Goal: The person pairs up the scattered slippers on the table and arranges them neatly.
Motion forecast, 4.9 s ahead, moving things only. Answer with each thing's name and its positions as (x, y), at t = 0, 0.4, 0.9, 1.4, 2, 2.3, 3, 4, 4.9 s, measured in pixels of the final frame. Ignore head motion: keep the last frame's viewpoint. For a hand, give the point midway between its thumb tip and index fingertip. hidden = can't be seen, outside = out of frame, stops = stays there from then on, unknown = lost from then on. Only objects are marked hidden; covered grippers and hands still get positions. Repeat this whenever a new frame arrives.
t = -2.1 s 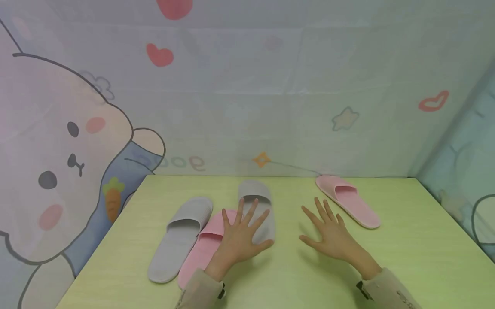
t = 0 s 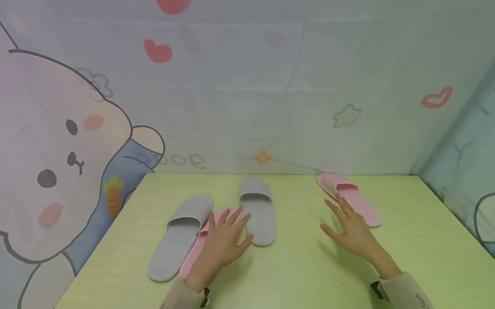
left hand: (249, 220) (245, 222) (239, 222) (232, 222) (227, 226) (224, 228) (218, 227) (224, 227) (229, 226)
right hand: (318, 209) (321, 208) (325, 207) (331, 206) (335, 205) (336, 205) (337, 199) (332, 193) (330, 192)

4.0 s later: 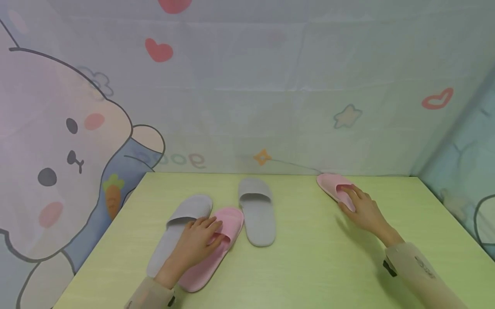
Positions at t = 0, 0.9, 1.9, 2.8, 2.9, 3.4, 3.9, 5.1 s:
left hand: (223, 227) (229, 226) (229, 227) (233, 226) stops

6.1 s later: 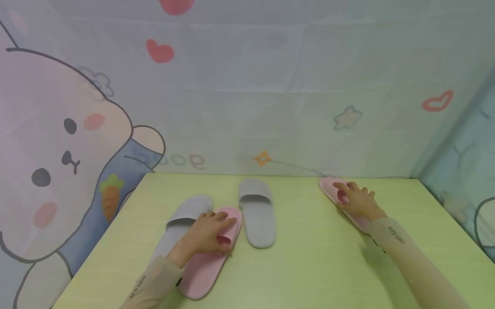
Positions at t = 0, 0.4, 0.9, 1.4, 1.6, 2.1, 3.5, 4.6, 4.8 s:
pink slipper: (211, 251) (212, 252) (219, 252) (227, 253) (231, 254) (246, 255) (272, 254) (289, 252) (290, 251)
pink slipper: (349, 205) (349, 206) (349, 208) (350, 210) (351, 211) (351, 213) (353, 218) stops
left hand: (233, 229) (233, 229) (238, 228) (245, 229) (249, 229) (263, 231) (287, 229) (303, 227) (304, 227)
right hand: (329, 191) (329, 192) (330, 194) (329, 195) (330, 195) (331, 198) (331, 202) (330, 205) (331, 206)

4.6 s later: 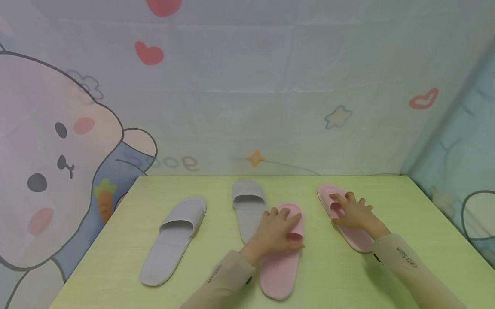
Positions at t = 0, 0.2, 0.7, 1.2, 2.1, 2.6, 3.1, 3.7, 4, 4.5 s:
pink slipper: (283, 251) (284, 250) (288, 248) (290, 248) (295, 248) stops
pink slipper: (346, 218) (346, 218) (347, 220) (347, 221) (347, 225) stops
left hand: (297, 226) (298, 226) (301, 226) (302, 226) (307, 225) (307, 224) (306, 223) (304, 229) (301, 233) (300, 236)
right hand: (324, 204) (324, 204) (324, 205) (325, 206) (325, 211) (324, 213) (325, 213) (327, 214) stops

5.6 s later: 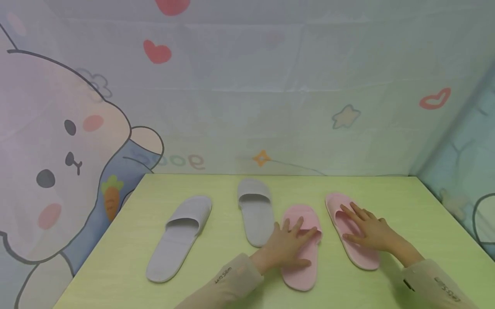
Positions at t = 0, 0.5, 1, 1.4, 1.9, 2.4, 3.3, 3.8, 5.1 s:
pink slipper: (353, 231) (352, 232) (351, 234) (350, 237) stops
right hand: (334, 216) (334, 217) (333, 219) (332, 220) (331, 221) (331, 223) (329, 225) (329, 224) (331, 221)

